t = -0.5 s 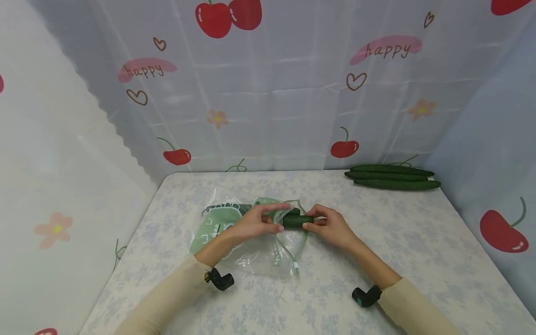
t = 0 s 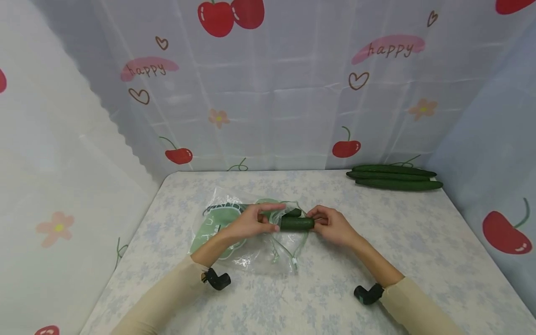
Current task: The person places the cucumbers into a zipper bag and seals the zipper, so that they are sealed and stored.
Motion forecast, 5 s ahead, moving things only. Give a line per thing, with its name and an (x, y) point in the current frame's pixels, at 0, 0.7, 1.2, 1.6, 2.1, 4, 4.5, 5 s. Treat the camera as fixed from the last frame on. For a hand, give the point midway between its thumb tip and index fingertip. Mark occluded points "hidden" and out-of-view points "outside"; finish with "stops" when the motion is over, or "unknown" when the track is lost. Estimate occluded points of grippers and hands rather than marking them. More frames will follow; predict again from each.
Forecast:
green cucumber: (280, 223) (266, 221) (268, 221) (268, 221) (268, 221) hidden hidden hidden
green cucumber: (399, 185) (399, 185) (399, 185) (399, 185) (399, 185) hidden (402, 194) (400, 198)
right hand: (313, 221) (306, 220) (315, 221) (348, 214) (389, 201) unknown

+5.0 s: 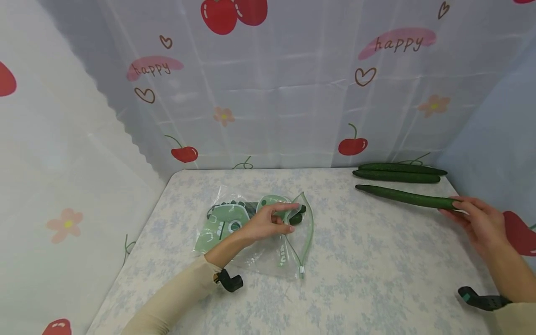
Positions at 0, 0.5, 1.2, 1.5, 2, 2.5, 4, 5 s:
green cucumber: (408, 197) (399, 207) (379, 214) (369, 217) (351, 221) (329, 224) (290, 226) (271, 229)
right hand: (453, 201) (449, 212) (427, 216) (416, 218) (395, 219) (374, 221) (321, 221) (305, 225)

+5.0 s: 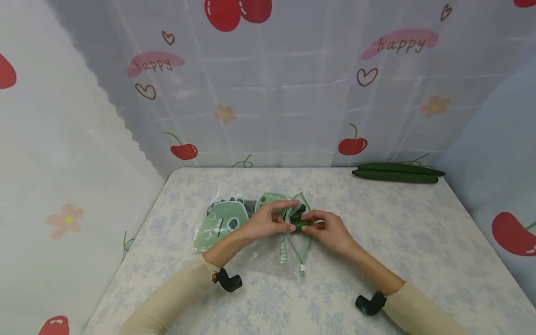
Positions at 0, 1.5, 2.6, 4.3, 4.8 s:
right hand: (305, 224) (307, 225) (370, 198) unknown

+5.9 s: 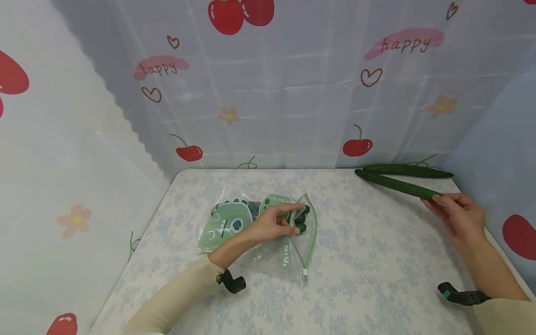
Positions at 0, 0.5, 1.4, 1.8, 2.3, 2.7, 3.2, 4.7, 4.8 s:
green cucumber: (399, 186) (394, 190) (374, 215) (356, 220) (332, 227) (316, 235) (300, 236) (275, 240) (273, 240)
right hand: (442, 197) (443, 201) (432, 221) (415, 225) (387, 230) (365, 233) (348, 237) (313, 241) (310, 242)

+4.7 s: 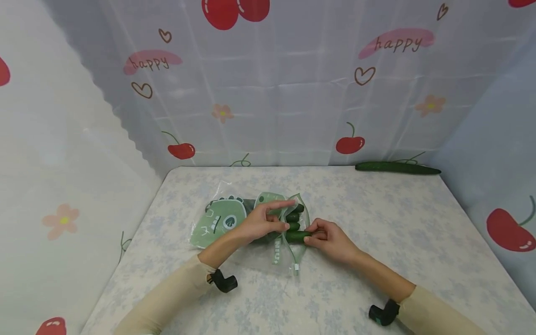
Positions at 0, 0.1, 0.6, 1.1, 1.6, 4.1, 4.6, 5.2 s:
green cucumber: (270, 237) (268, 238) (262, 239) (257, 239) stops

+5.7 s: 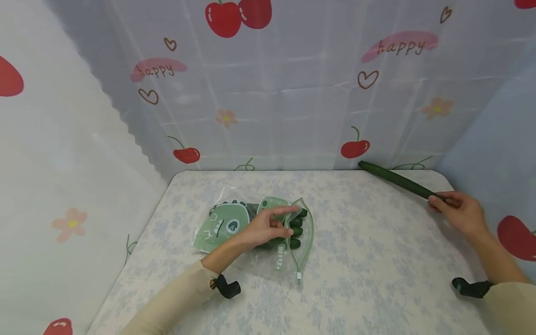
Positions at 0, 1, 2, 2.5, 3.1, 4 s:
green cucumber: (405, 182) (391, 192) (357, 220) (333, 223) (307, 220) (279, 221)
right hand: (432, 198) (433, 207) (409, 227) (382, 230) (350, 228) (310, 225)

